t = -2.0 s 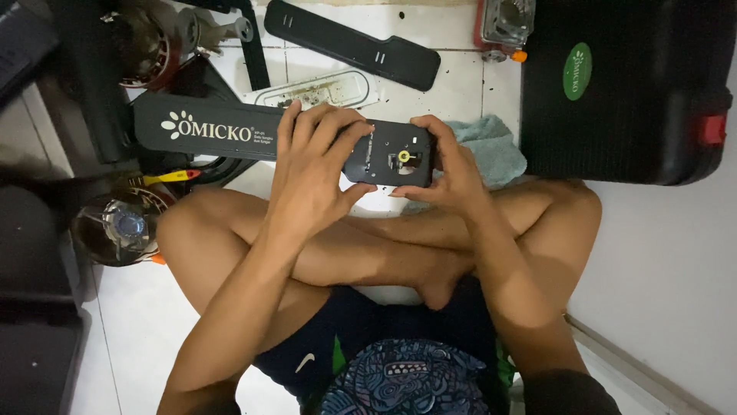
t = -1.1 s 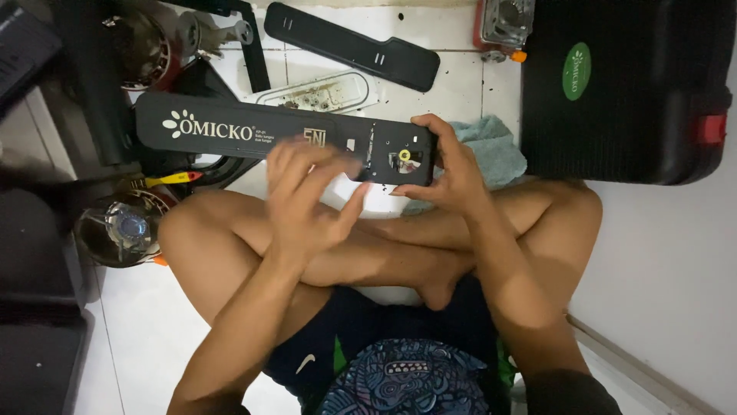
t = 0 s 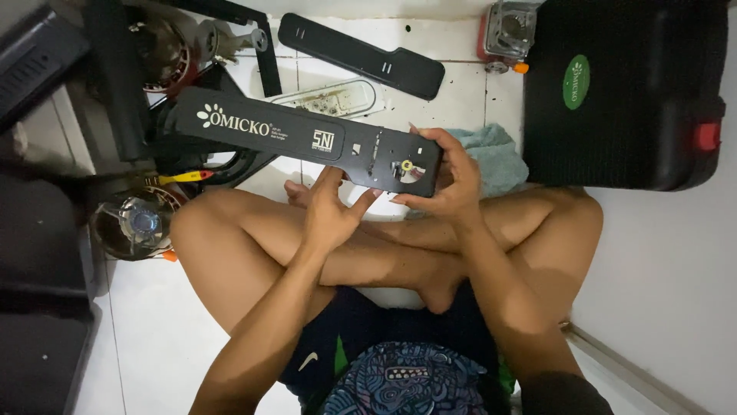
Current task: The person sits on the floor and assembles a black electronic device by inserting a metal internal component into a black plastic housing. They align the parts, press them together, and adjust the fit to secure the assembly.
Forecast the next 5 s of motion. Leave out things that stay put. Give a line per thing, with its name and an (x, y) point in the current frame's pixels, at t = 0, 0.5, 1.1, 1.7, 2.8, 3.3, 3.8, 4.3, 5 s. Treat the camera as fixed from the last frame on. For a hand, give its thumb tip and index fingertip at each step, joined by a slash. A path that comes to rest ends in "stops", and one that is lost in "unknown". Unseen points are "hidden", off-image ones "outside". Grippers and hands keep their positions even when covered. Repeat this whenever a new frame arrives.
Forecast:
black OMICKO housing panel: (304, 137) (295, 144) (297, 140) (297, 144) (294, 152) (292, 153) (292, 159) (291, 159) (287, 124)
metal valve assembly with brass stem: (404, 171) (406, 172) (411, 172) (413, 176) (411, 179) (411, 179) (411, 182) (411, 181) (387, 187)
left hand: (373, 192)/(357, 173) (377, 199)/(360, 171) (375, 198)/(366, 179) (373, 202)/(364, 199) (371, 205)/(369, 186) (370, 208)/(363, 179) (374, 214)/(368, 182) (377, 211)/(369, 176) (380, 202)/(369, 182)
right hand: (394, 203)/(425, 133) (395, 211)/(421, 138) (393, 198)/(413, 131) (394, 201)/(416, 136) (393, 204)/(415, 139) (396, 204)/(414, 138) (396, 207)/(411, 140) (395, 206)/(410, 139) (408, 203)/(434, 126)

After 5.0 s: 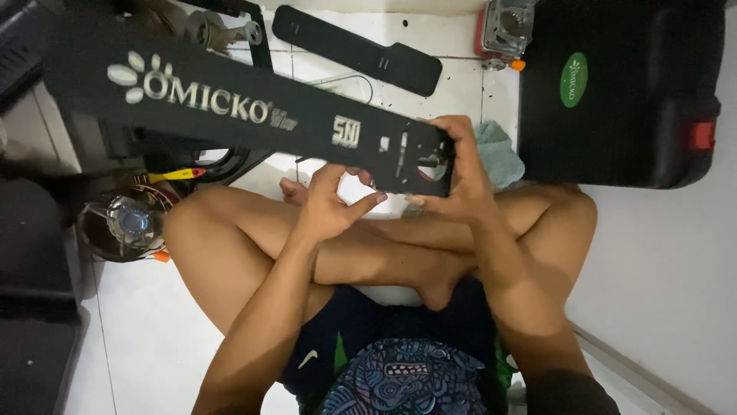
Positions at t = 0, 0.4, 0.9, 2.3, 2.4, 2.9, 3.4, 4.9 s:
black OMICKO housing panel: (282, 119) (313, 73) (296, 100) (295, 135) (297, 139) (292, 156) (290, 156) (288, 147)
metal valve assembly with brass stem: (385, 183) (389, 173) (386, 179) (409, 171) (412, 172) (416, 181) stops
left hand: (377, 199)/(366, 178) (384, 195)/(371, 169) (375, 188)/(366, 165) (355, 191)/(356, 179) (357, 191)/(358, 177) (350, 193)/(352, 179) (352, 192)/(357, 183) (367, 195)/(367, 185)
right hand: (406, 199)/(433, 122) (427, 185)/(459, 112) (411, 193)/(440, 122) (392, 195)/(415, 128) (393, 196)/(416, 130) (397, 206)/(414, 135) stops

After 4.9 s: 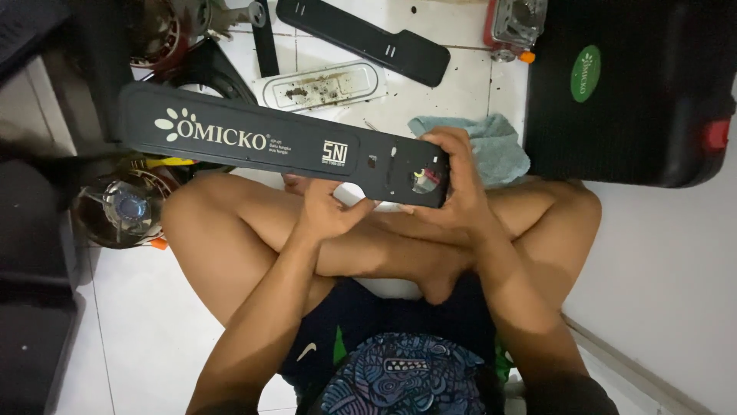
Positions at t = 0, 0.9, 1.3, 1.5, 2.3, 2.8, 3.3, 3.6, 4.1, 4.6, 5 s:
black OMICKO housing panel: (290, 145) (295, 171) (295, 169) (293, 166) (291, 145) (299, 131) (299, 151) (299, 152) (294, 158) stops
left hand: (371, 196)/(371, 186) (354, 205)/(345, 211) (354, 203)/(343, 205) (353, 197)/(342, 204) (356, 189)/(361, 179) (365, 191)/(361, 185) (364, 185)/(368, 176) (358, 190)/(363, 184) (358, 198)/(362, 191) stops
right hand: (401, 211)/(427, 136) (404, 219)/(427, 155) (406, 220)/(427, 154) (401, 218)/(426, 152) (400, 210)/(428, 138) (400, 199)/(428, 130) (398, 205)/(419, 137) (398, 208)/(419, 139) stops

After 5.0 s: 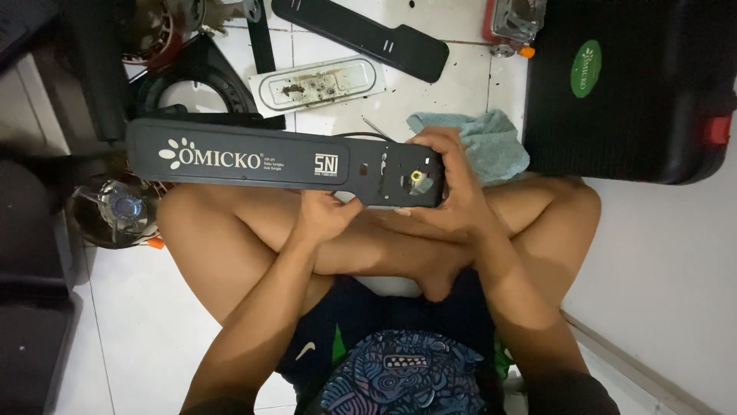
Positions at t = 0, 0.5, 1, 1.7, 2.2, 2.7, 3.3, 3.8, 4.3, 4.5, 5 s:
black OMICKO housing panel: (288, 161) (290, 167) (294, 169) (293, 153) (291, 164) (291, 171) (287, 168) (289, 169) (277, 149) (284, 157) (293, 172)
left hand: (359, 195)/(363, 188) (357, 203)/(355, 199) (362, 207)/(354, 205) (382, 203)/(372, 171) (388, 202)/(378, 146) (389, 201)/(377, 143) (389, 201)/(374, 149) (387, 206)/(375, 149) (381, 211)/(367, 188) (379, 208)/(364, 194) (393, 209)/(376, 146)
right hand: (398, 212)/(417, 141) (398, 215)/(416, 143) (394, 212)/(414, 145) (395, 211)/(416, 141) (394, 210)/(412, 137) (397, 214)/(411, 137) (395, 211)/(411, 135) (395, 211)/(403, 131) (389, 212)/(408, 129) (394, 210)/(411, 126) (383, 213)/(396, 137)

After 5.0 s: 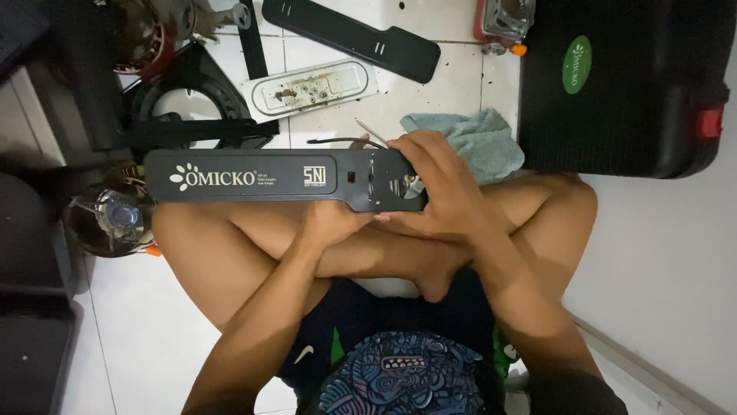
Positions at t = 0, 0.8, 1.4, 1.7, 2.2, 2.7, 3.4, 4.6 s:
black OMICKO housing panel: (288, 176) (289, 175) (283, 171) (282, 176) (284, 171) (283, 174) (287, 163) (298, 148)
left hand: (390, 210)/(371, 147) (388, 204)/(368, 154) (375, 210)/(357, 185) (374, 213)/(356, 194) (368, 213)/(354, 189) (372, 214)/(355, 191) (374, 213)/(352, 209) (362, 210)/(395, 138)
right hand: (378, 215)/(388, 139) (377, 217)/(391, 143) (375, 214)/(402, 138) (377, 215)/(398, 143) (376, 213)/(401, 142) (377, 210)/(398, 141) (376, 207)/(401, 139) (373, 207)/(420, 141)

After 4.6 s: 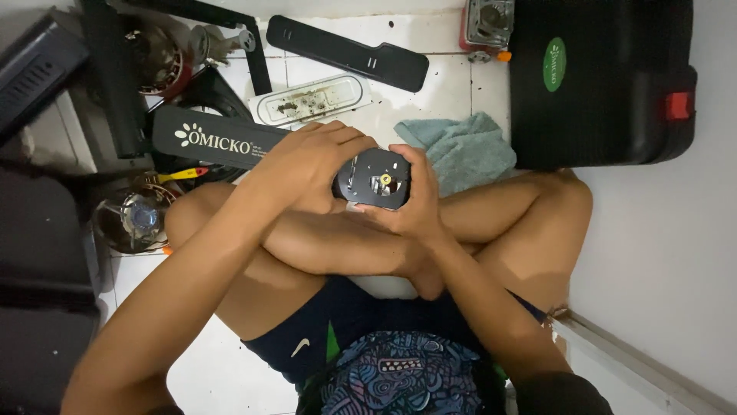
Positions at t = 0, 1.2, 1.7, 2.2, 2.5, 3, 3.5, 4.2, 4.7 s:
left hand: (342, 209)/(371, 143) (347, 205)/(347, 176) (349, 200)/(348, 178) (348, 189)/(350, 142) (351, 217)/(352, 149) (354, 208)/(349, 178) (351, 209)/(348, 156) (353, 211)/(347, 148) (349, 211)/(349, 142)

